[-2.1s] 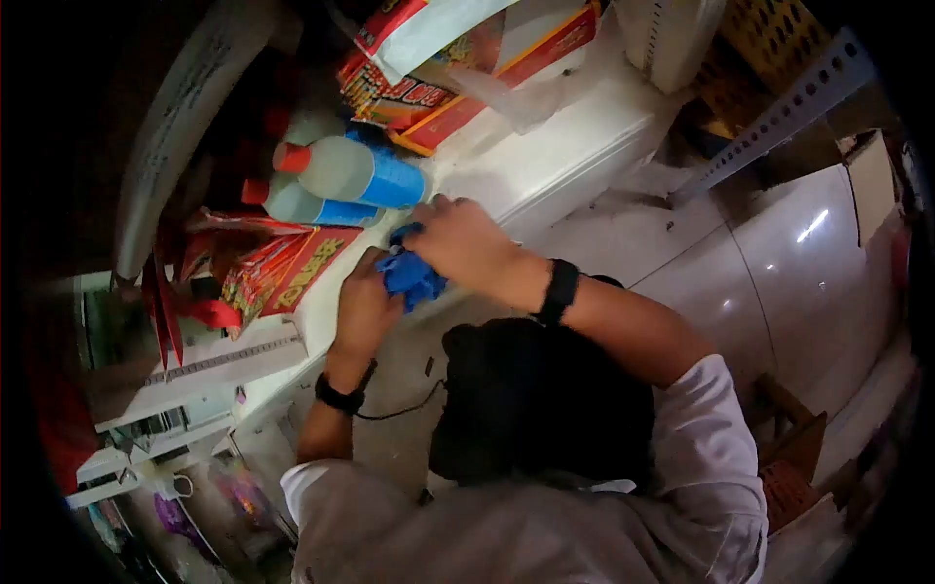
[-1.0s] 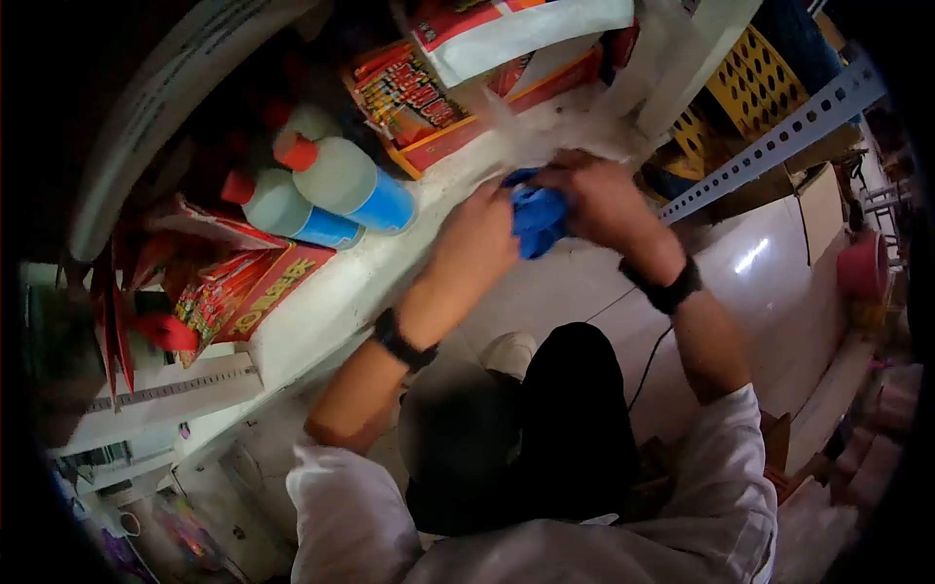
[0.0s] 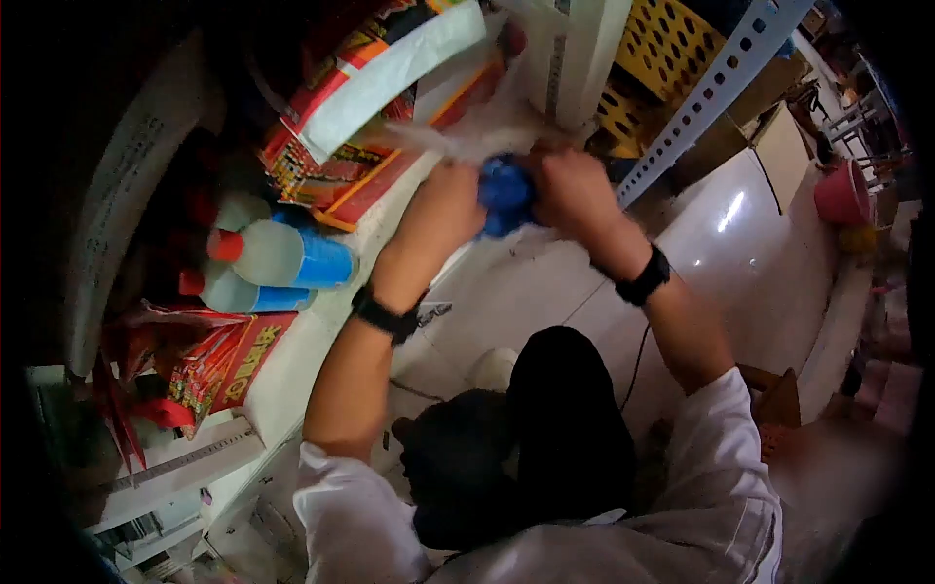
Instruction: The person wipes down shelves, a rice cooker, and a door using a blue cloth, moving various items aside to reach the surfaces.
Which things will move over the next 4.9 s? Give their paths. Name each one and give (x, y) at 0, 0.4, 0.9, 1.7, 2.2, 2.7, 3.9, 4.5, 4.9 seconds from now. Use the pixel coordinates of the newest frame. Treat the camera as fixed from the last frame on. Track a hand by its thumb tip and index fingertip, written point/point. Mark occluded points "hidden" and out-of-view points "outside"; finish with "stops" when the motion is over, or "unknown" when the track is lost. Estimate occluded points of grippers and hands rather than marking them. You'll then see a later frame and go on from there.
blue cloth: (504, 194) (488, 224) (716, 149) hidden hidden hidden hidden hidden hidden
left hand: (471, 199)/(471, 177) (456, 245)/(458, 212) (648, 254)/(699, 113) unknown
right hand: (541, 189)/(519, 170) (522, 229)/(506, 202) (746, 179)/(757, 96) unknown

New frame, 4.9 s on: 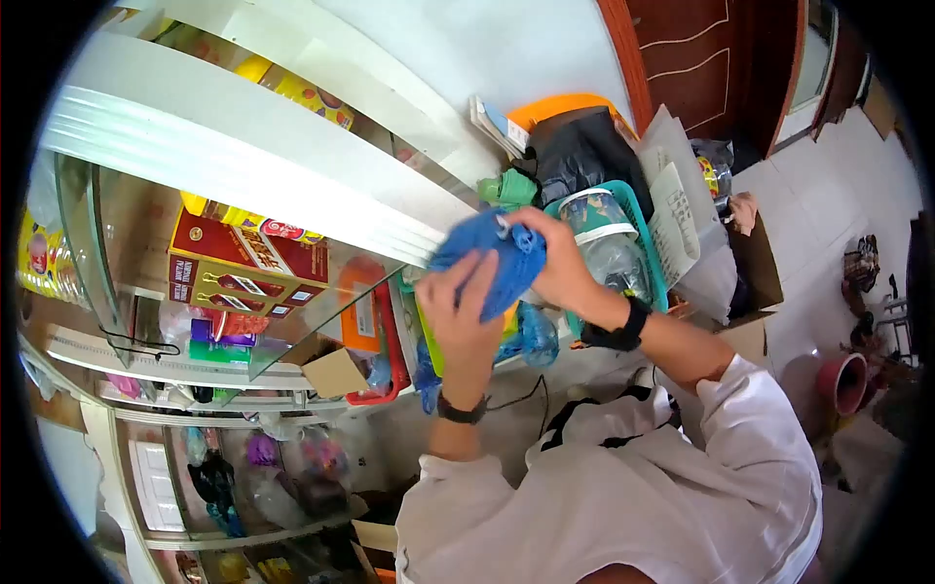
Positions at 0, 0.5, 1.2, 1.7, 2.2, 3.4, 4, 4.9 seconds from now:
blue cloth: (492, 258) (400, 266) (350, 361) (253, 360) (265, 364) (255, 373) (270, 365) (263, 353)
left hand: (482, 286)/(492, 258) (405, 274)/(373, 271) (351, 377)/(326, 359) (252, 370)/(238, 356) (258, 369)/(251, 356) (244, 376)/(244, 363) (260, 363)/(258, 352) (254, 354)/(249, 339)
right hand: (500, 259)/(501, 225) (425, 263)/(400, 233) (382, 356)/(335, 342) (260, 351)/(247, 347) (269, 355)/(258, 345) (256, 363)/(252, 359) (275, 359)/(261, 345) (265, 344)/(258, 337)

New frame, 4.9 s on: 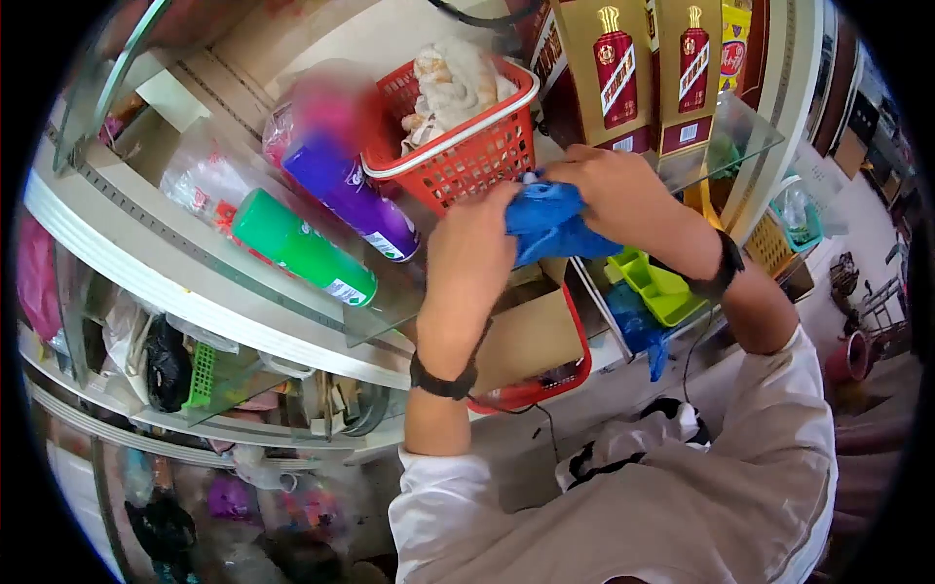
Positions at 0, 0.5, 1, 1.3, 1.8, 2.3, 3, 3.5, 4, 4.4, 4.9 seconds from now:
blue cloth: (549, 220) (552, 245) (557, 228) (558, 242) (754, 251) (816, 138) (808, 207) (814, 270) (821, 257) (799, 274) (824, 260)
left hand: (497, 232)/(511, 189) (511, 263)/(537, 206) (517, 242)/(527, 193) (517, 261)/(529, 210) (722, 277)/(742, 234) (806, 153)/(815, 130) (797, 218)/(801, 196) (807, 286)/(814, 272) (812, 271)/(817, 260) (794, 290)/(799, 274) (822, 271)/(826, 257)
right hand: (577, 197)/(552, 183) (598, 232)/(571, 201) (593, 217)/(567, 191) (599, 226)/(578, 203) (765, 248)/(763, 217) (818, 142)/(823, 122) (814, 217)/(817, 192) (819, 278)/(821, 261) (824, 260)/(826, 246) (805, 278)/(805, 266) (830, 268)/(831, 254)

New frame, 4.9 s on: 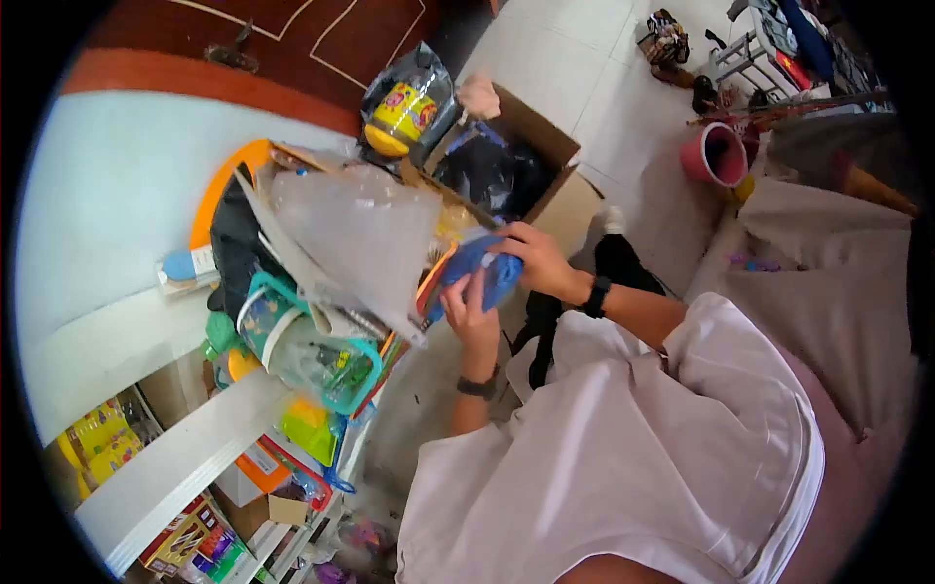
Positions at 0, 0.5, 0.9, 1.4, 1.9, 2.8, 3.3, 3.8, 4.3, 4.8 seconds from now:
blue cloth: (479, 273) (665, 98) (630, 4) outside hidden hidden hidden hidden outside hidden
left hand: (482, 291)/(479, 268) (661, 117)/(666, 87) (635, 16)/outside outside unknown
right hand: (506, 265)/(493, 250) (678, 101)/(668, 84) (649, 10)/outside outside unknown

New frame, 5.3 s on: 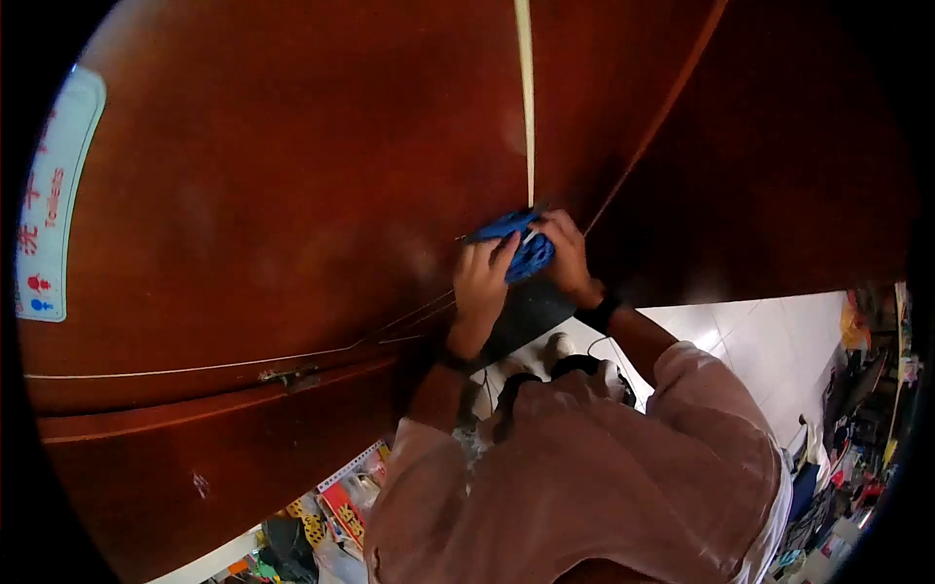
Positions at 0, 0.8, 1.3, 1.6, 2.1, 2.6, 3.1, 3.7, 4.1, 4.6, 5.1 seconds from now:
blue cloth: (516, 244) (529, 229) (352, 309) (341, 339) (214, 516) (271, 496) (201, 518) (198, 528) (264, 519) (230, 501) (202, 521)
left hand: (503, 257)/(517, 234) (511, 253)/(527, 221) (351, 331)/(324, 313) (346, 356)/(320, 339) (227, 525)/(204, 526) (285, 503)/(260, 499) (214, 532)/(190, 528) (208, 537)/(187, 541) (279, 532)/(254, 530) (242, 517)/(220, 514) (210, 529)/(188, 531)
right hand: (534, 245)/(530, 225) (538, 229)/(542, 210) (390, 288)/(355, 273) (365, 329)/(340, 326) (215, 493)/(195, 504) (277, 477)/(253, 484) (208, 501)/(183, 500) (198, 512)/(178, 507) (267, 505)/(249, 505) (241, 493)/(216, 478) (203, 509)/(182, 500)

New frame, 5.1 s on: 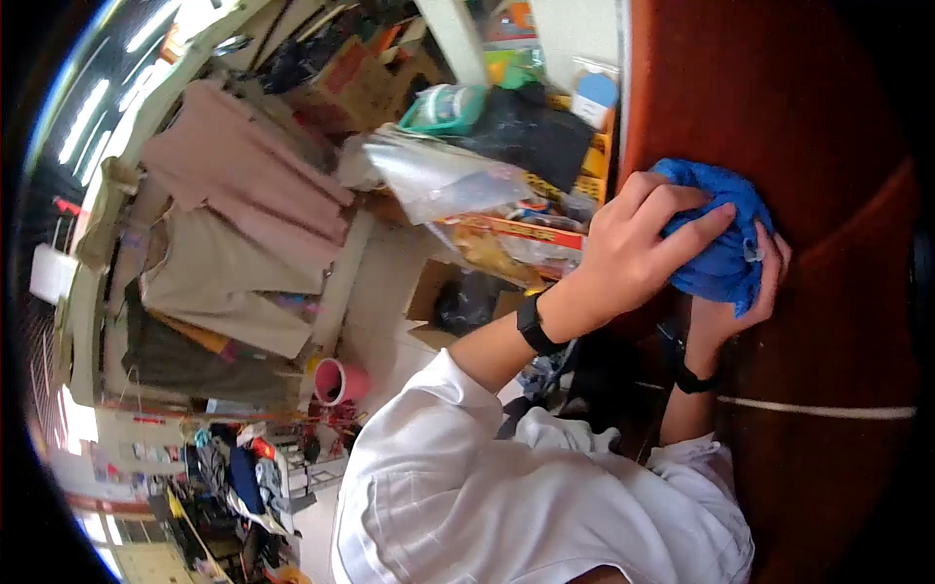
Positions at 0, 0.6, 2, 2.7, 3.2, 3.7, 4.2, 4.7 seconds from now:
blue cloth: (713, 234) (635, 266) outside outside outside outside outside (486, 582)
left hand: (696, 245)/(728, 211) (615, 275)/(636, 246) outside outside outside outside outside (490, 577)/outside
right hand: (717, 235)/(753, 218) (643, 275)/(664, 247) outside outside outside outside outside (469, 581)/(468, 583)

